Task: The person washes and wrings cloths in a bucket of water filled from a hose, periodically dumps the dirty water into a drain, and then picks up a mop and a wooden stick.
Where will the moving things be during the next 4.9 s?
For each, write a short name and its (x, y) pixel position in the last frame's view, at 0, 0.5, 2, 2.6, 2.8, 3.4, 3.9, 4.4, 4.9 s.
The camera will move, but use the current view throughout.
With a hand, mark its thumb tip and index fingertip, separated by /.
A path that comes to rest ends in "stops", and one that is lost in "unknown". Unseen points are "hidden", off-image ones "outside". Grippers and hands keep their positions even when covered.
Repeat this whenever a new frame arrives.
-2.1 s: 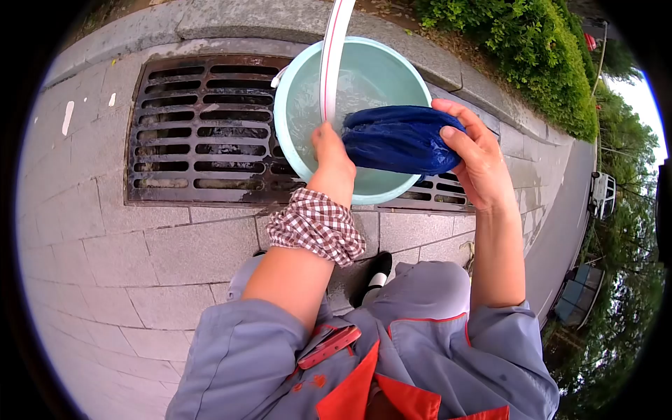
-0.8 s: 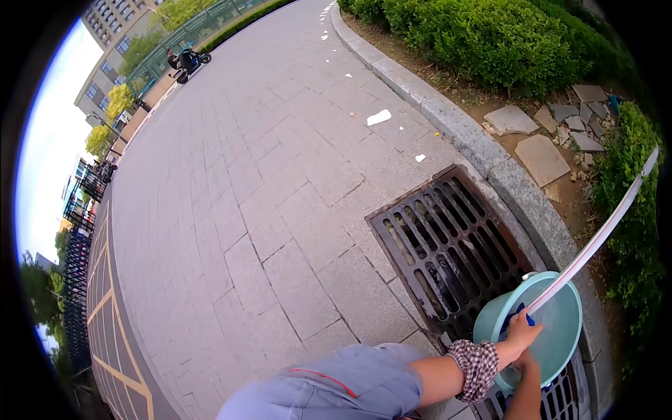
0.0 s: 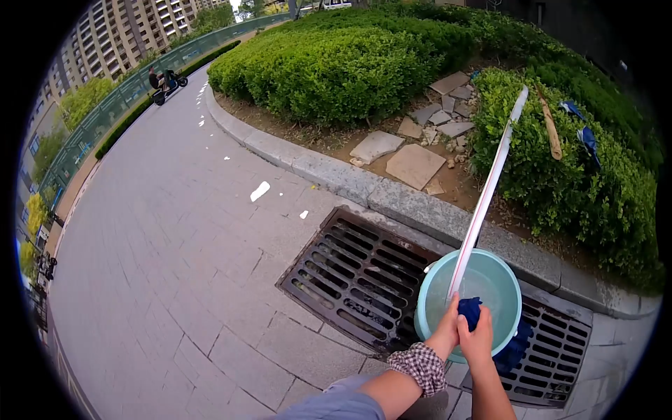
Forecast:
blue cloth: (469, 312) (472, 320) (476, 304) (457, 316) (460, 320) (490, 288) (476, 320) (461, 301) (468, 293)
white hose with red stripe: (485, 197) (485, 197) (485, 197) (485, 197) (485, 197) (485, 197) (485, 197) (471, 232) (483, 205)
left hand: (457, 294)/(476, 303) (477, 304)/(474, 301) (472, 301)/(482, 304) (451, 293)/(438, 287) (451, 296)/(439, 290) (462, 290)/(478, 307) (470, 292)/(473, 299) (472, 306)/(471, 304) (472, 303)/(465, 290)
right hand: (461, 319)/(479, 307) (484, 307)/(489, 311) (467, 305)/(473, 307) (469, 327)/(472, 317) (474, 313)/(474, 309) (516, 269)/(526, 256) (499, 319)/(501, 314) (513, 317)/(529, 317) (498, 339)/(500, 337)

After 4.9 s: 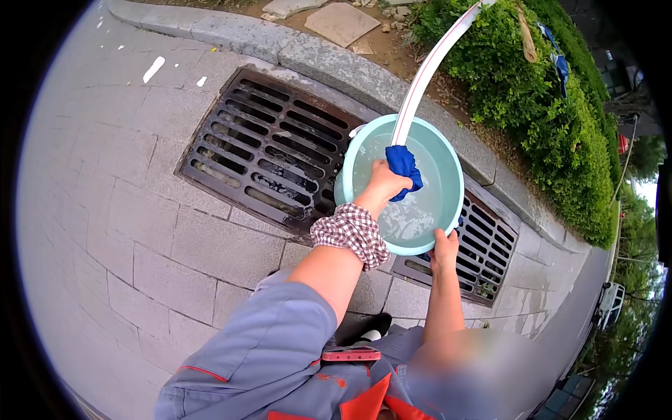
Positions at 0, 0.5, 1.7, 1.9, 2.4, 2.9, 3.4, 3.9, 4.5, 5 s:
blue cloth: (404, 169) (365, 129) (305, 93) (299, 91) (307, 92) (307, 93) (312, 90) (303, 74) (320, 82) (381, 97)
mint green plastic bucket: (403, 185) (381, 159) (356, 160) (359, 157) (363, 158) (377, 169) (399, 181) (373, 144) (432, 154) (415, 189)
white hose with red stripe: (425, 73) (390, 46) (358, 43) (355, 43) (356, 49) (351, 58) (351, 64) (378, 50) (381, 63) (426, 62)
left hand: (409, 182)/(400, 165) (378, 143)/(373, 141) (313, 109)/(303, 102) (308, 106)/(298, 100) (309, 108)/(299, 101) (317, 111)/(306, 101) (325, 108)/(312, 99) (322, 96)/(309, 79) (342, 100)/(331, 78) (395, 86)/(382, 73)
right hand: (437, 228)/(438, 225) (432, 177)/(433, 177) (350, 108)/(376, 112) (347, 112)/(379, 93) (324, 171)/(337, 148) (374, 167)/(397, 155) (457, 157)/(455, 174) (444, 177)/(424, 172) (495, 192)/(482, 189) (386, 237)/(390, 230)

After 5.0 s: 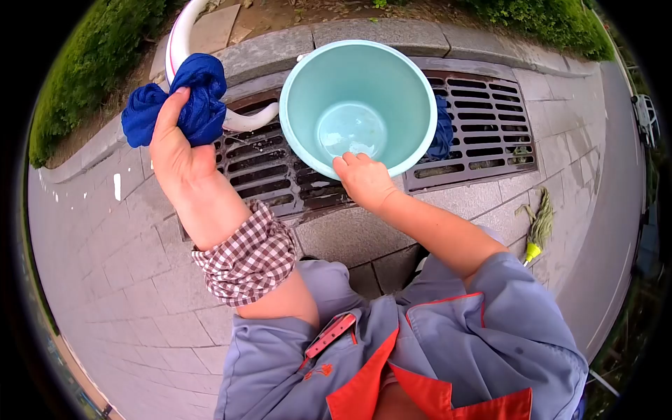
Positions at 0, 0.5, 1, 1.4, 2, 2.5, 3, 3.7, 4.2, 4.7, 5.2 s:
blue cloth: (187, 103) (198, 104) (294, 122) (338, 138) (382, 155) (379, 158) (375, 157) (371, 153) (316, 135) (282, 128) (264, 138)
mint green plastic bucket: (357, 110) (366, 114) (380, 111) (347, 115) (393, 111) (402, 116) (402, 115) (386, 113) (394, 114) (347, 124) (347, 132)
white hose with red stripe: (178, 50) (179, 23) (283, 48) (305, 23) stops
left hand: (185, 86)/(173, 88) (182, 97)/(161, 88) (300, 112)/(291, 109) (347, 134)/(331, 124) (400, 163)/(384, 146) (392, 162)/(380, 149) (392, 159)/(377, 147) (388, 154)/(374, 143) (318, 120)/(313, 118) (271, 111)/(278, 108) (235, 124)/(277, 116)
right hand: (350, 176)/(346, 168) (349, 180)/(345, 171) (434, 99)/(434, 92) (414, 119)/(405, 128) (446, 109)/(442, 97) (431, 163)/(436, 149) (428, 175)/(428, 159) (423, 164)/(422, 144) (416, 171)/(421, 143) (314, 194)/(320, 181) (247, 86)/(226, 111)

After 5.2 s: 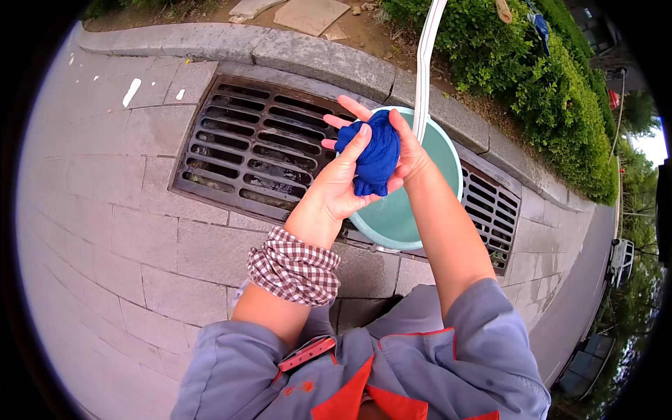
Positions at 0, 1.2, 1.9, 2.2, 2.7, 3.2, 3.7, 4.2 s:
blue cloth: (373, 152) (308, 117) (360, 121) (362, 123) (369, 125) (414, 143) (461, 168) (449, 206)
left hand: (361, 124)/(390, 142) (340, 126)/(332, 116) (387, 151)/(384, 126) (390, 157)/(387, 134) (366, 121)/(378, 125) (409, 157)/(413, 134) (459, 189)/(446, 157) (399, 129)/(404, 126)
right hand: (401, 105)/(341, 103) (292, 104)/(289, 99) (378, 123)/(379, 113) (366, 140)/(370, 129) (496, 190)/(496, 193) (466, 280)/(480, 273) (470, 201)/(481, 179) (505, 198)/(495, 193)

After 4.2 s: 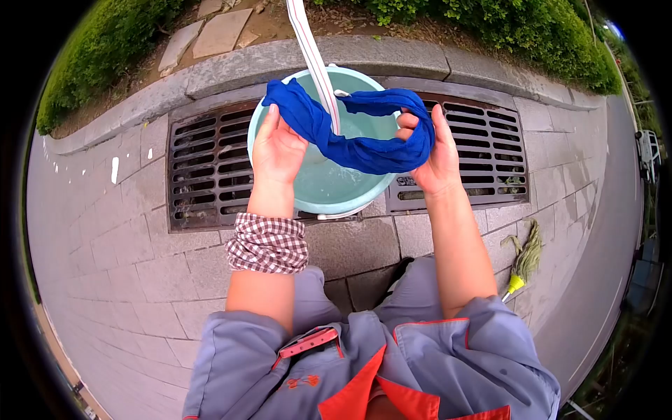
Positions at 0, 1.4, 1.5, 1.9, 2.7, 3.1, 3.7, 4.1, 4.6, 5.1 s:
blue cloth: (359, 150) (350, 105) (340, 128) (328, 136) (340, 151) (333, 148) (318, 144) (301, 138) (321, 160) (319, 169)
left hand: (262, 104)/(282, 95) (261, 95)/(263, 89) (285, 107)/(281, 108) (256, 109)/(250, 110) (227, 113)/(226, 111) (228, 120)/(223, 119) (275, 121)/(280, 120) (262, 132)/(291, 120) (298, 135)/(305, 143) (288, 131)/(291, 128)
right hand: (433, 110)/(414, 109) (425, 98)/(416, 76) (393, 114)/(384, 108) (373, 110)/(381, 90) (312, 172)/(307, 164) (302, 161)/(300, 155) (297, 144)/(291, 141) (298, 131)/(284, 115) (309, 136)/(317, 144) (345, 172)/(344, 164)

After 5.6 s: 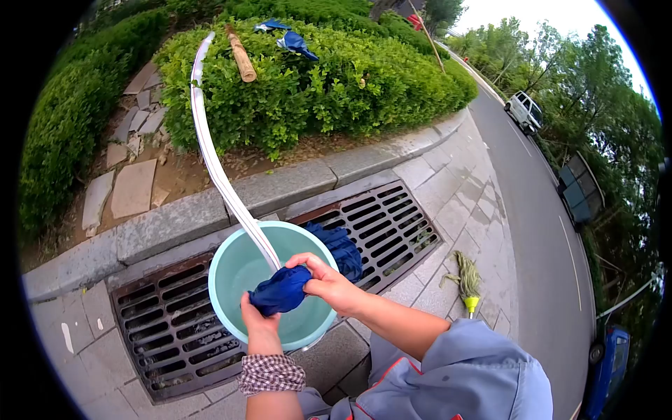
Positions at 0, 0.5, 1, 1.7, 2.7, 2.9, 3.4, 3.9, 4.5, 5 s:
blue cloth: (280, 291) (272, 304) (273, 298) (273, 288) (262, 291) (281, 310) (279, 280) (257, 261) (296, 288) (291, 292)
left hand: (244, 293)/(260, 285) (243, 288)/(253, 292) (229, 290)/(226, 287) (231, 290)/(243, 278) (217, 284)/(213, 275) (220, 290)/(221, 282) (246, 274)/(272, 273) (237, 285)/(269, 276) (277, 282)/(293, 278) (303, 289)/(304, 287)
right hand: (302, 288)/(286, 268) (255, 284)/(263, 284) (288, 318)/(284, 314) (290, 283)/(275, 258) (277, 321)/(269, 315) (290, 298)/(286, 291) (278, 285)/(272, 250) (257, 256)/(257, 216) (285, 254)/(262, 269) (271, 276)/(264, 278)

